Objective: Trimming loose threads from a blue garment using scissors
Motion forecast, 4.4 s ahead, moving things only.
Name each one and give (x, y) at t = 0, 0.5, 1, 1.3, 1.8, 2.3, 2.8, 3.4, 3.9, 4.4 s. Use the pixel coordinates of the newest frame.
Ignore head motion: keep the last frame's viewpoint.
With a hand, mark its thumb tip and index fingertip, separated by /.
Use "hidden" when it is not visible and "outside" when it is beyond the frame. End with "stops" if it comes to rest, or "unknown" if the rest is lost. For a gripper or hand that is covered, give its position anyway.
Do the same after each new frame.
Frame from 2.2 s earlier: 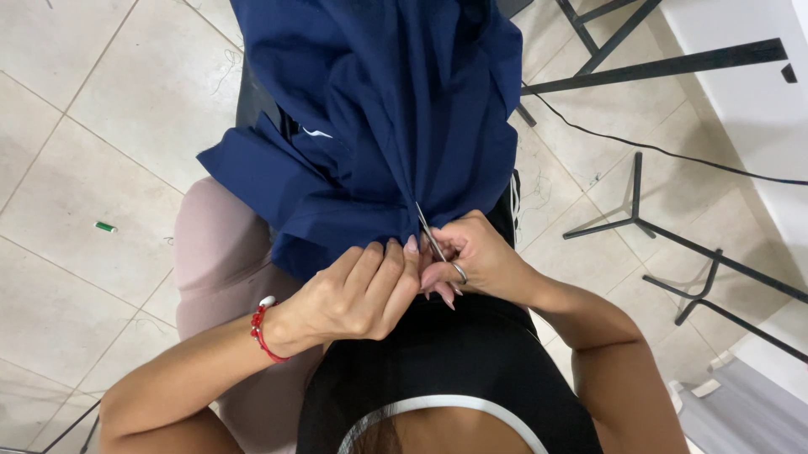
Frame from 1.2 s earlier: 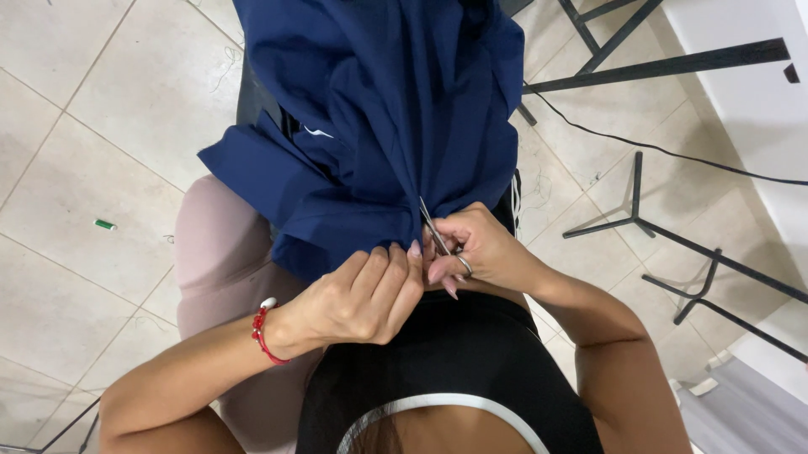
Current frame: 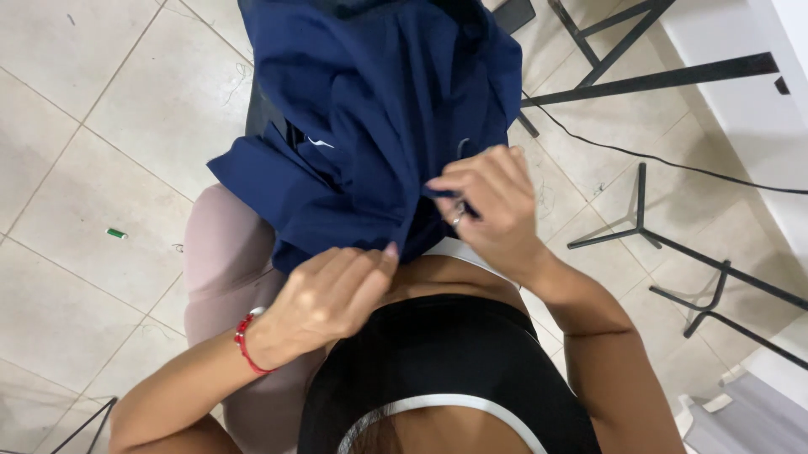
small metal scissors: (457, 209) (476, 228) (506, 221) (478, 273) (437, 234) (436, 234) (436, 233) (438, 232) (451, 196) (469, 211)
left hand: (377, 264)/(377, 267) (448, 207)/(405, 213) (414, 214)/(418, 213) (404, 221)/(409, 217) (402, 221)/(400, 231) (401, 220)/(398, 237) (398, 224)/(394, 242) (395, 233)/(407, 225) (369, 220)/(388, 220) (417, 208)/(393, 201)
right hand: (434, 178)/(435, 182) (451, 196)/(453, 203) (470, 209)/(480, 191) (463, 332)/(453, 299) (416, 277)/(415, 263) (415, 275)/(421, 266) (412, 272)/(423, 265) (413, 273)/(423, 264) (424, 160)/(425, 163) (433, 190)/(437, 195)

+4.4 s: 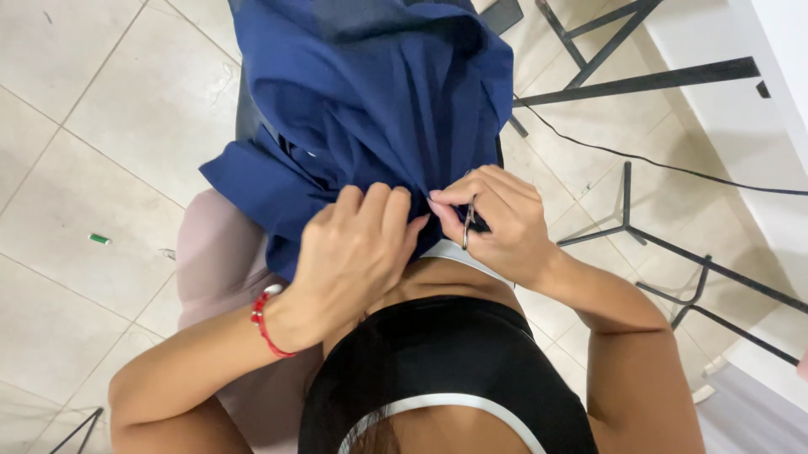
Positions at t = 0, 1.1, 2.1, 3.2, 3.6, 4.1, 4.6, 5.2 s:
navy blue garment: (369, 126) (378, 137) (370, 140) (373, 139) (372, 137) (367, 138) (377, 145) (364, 156)
small metal scissors: (470, 217) (436, 243) (441, 237) (443, 237) (467, 216) (476, 177) (503, 139) (483, 143)
left hand: (419, 215)/(394, 207) (405, 220)/(394, 233) (397, 240)/(402, 213) (398, 239)/(403, 209) (391, 231)/(397, 212) (392, 222)/(392, 228) (317, 28)/(323, 31) outside
right hand: (434, 196)/(438, 201) (415, 289)/(414, 266) (407, 273)/(438, 257) (416, 273)/(441, 260) (427, 216)/(431, 196) (449, 145)/(450, 152) (457, 158)/(464, 146) (449, 152)/(454, 149)

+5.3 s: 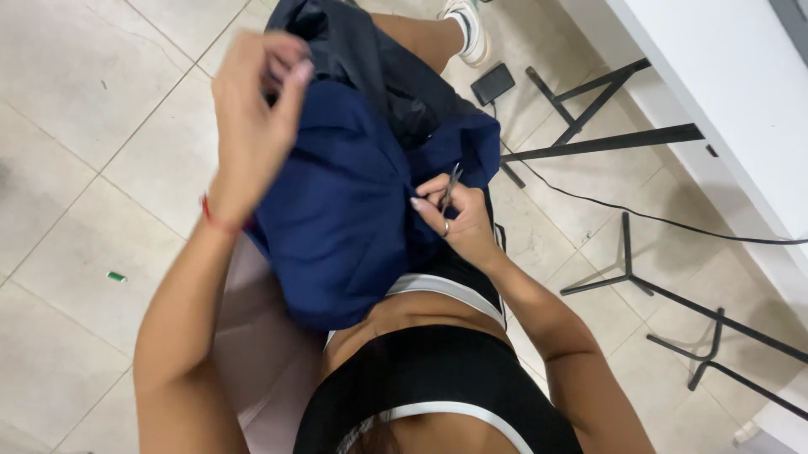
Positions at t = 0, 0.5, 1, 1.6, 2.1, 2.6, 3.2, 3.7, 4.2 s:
navy blue garment: (356, 202) (355, 185) (354, 189) (354, 189) (357, 188) (356, 191) stops
small metal scissors: (449, 194) (443, 234) (445, 241) (405, 269) (407, 268) (444, 277) (424, 268) (453, 315) (403, 270)
left hand: (312, 74)/(311, 64) (363, 230)/(363, 223) (377, 234)/(373, 232) (371, 243)/(375, 237) (369, 248)/(377, 244) (368, 249)/(377, 250) (371, 249)/(358, 241) (372, 244)/(373, 240) (368, 244)/(375, 243)
right hand: (416, 200)/(420, 196) (411, 223)/(401, 215) (416, 239)/(413, 227) (375, 305)/(394, 264) (375, 302)/(400, 269) (395, 270)/(411, 247) (396, 237)/(396, 239) (409, 304)/(410, 288) (372, 305)/(387, 272)

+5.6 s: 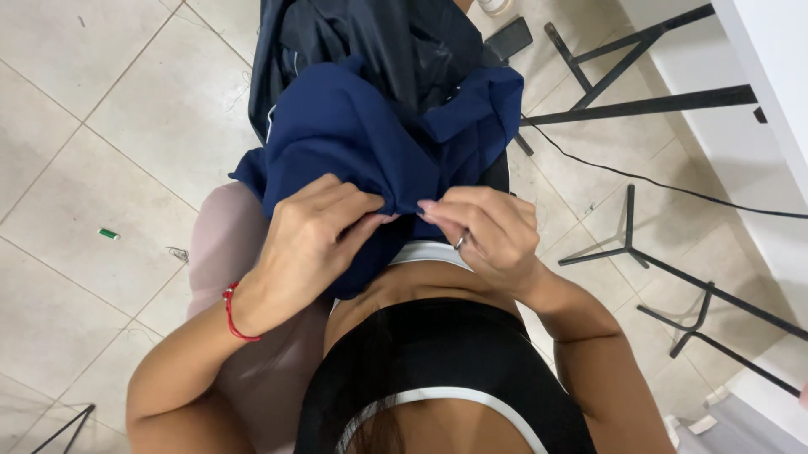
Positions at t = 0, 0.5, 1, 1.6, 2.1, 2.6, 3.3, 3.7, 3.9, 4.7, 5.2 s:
small metal scissors: (462, 240) (415, 256) (420, 247) (450, 230) (452, 246) (426, 272) (426, 256) (481, 284) (461, 228) (465, 239) (425, 254)
left hand: (388, 217)/(384, 209) (389, 213)/(389, 211) (410, 253)/(391, 217) (380, 209)/(379, 233) (394, 232)/(373, 219) (389, 224)/(388, 219) (391, 225)/(394, 227) (393, 226)/(393, 220) (394, 226)/(395, 220) (388, 226)/(386, 217) (388, 220)/(388, 213)
right hand: (426, 212)/(428, 203) (382, 295)/(399, 275) (386, 280)/(422, 266) (414, 202)/(413, 189) (411, 210)/(412, 204) (410, 337)/(416, 314) (392, 296)/(411, 291) (420, 302)/(431, 275) (416, 214)/(424, 192) (424, 209)/(428, 202) (396, 299)/(400, 300)

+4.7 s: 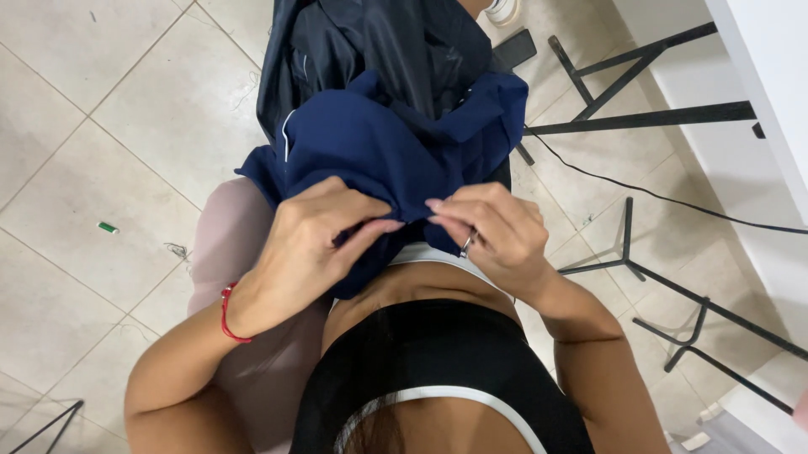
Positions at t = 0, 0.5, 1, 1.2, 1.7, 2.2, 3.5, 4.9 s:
small metal scissors: (470, 242) (430, 256) (430, 258) (428, 254) (457, 237) (451, 250) (429, 255) (448, 269)
left hand: (395, 226)/(393, 217) (396, 220)/(396, 213) (396, 220)/(396, 215) (396, 224)/(398, 217) (399, 223)/(398, 217) (394, 236)/(383, 218) (396, 230)/(397, 222) (394, 237)/(376, 220)
right hand: (430, 212)/(435, 205) (401, 299)/(403, 300) (402, 299)/(405, 299) (396, 295)/(404, 294) (409, 235)/(426, 196) (424, 210)/(431, 211) (401, 302)/(409, 295) (418, 218)/(419, 217)

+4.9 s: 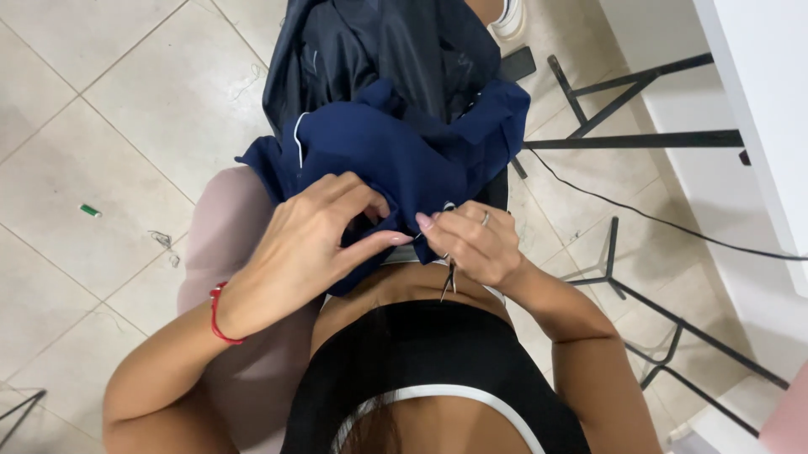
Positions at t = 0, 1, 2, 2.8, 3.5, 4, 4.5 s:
small metal scissors: (451, 271) (416, 269) (424, 262) (447, 252) (463, 253) (424, 261) (430, 255)
left hand: (399, 236)/(382, 218) (387, 233)/(390, 228) (394, 250)/(385, 229) (372, 226)/(379, 221) (376, 224)/(384, 214) (383, 226)/(390, 215) (378, 234)/(391, 224)
right hand: (424, 219)/(424, 218) (394, 311)/(393, 299) (390, 292)/(396, 293) (431, 218)/(433, 217) (416, 292)/(421, 263) (397, 306)/(401, 290) (396, 284)/(395, 280)

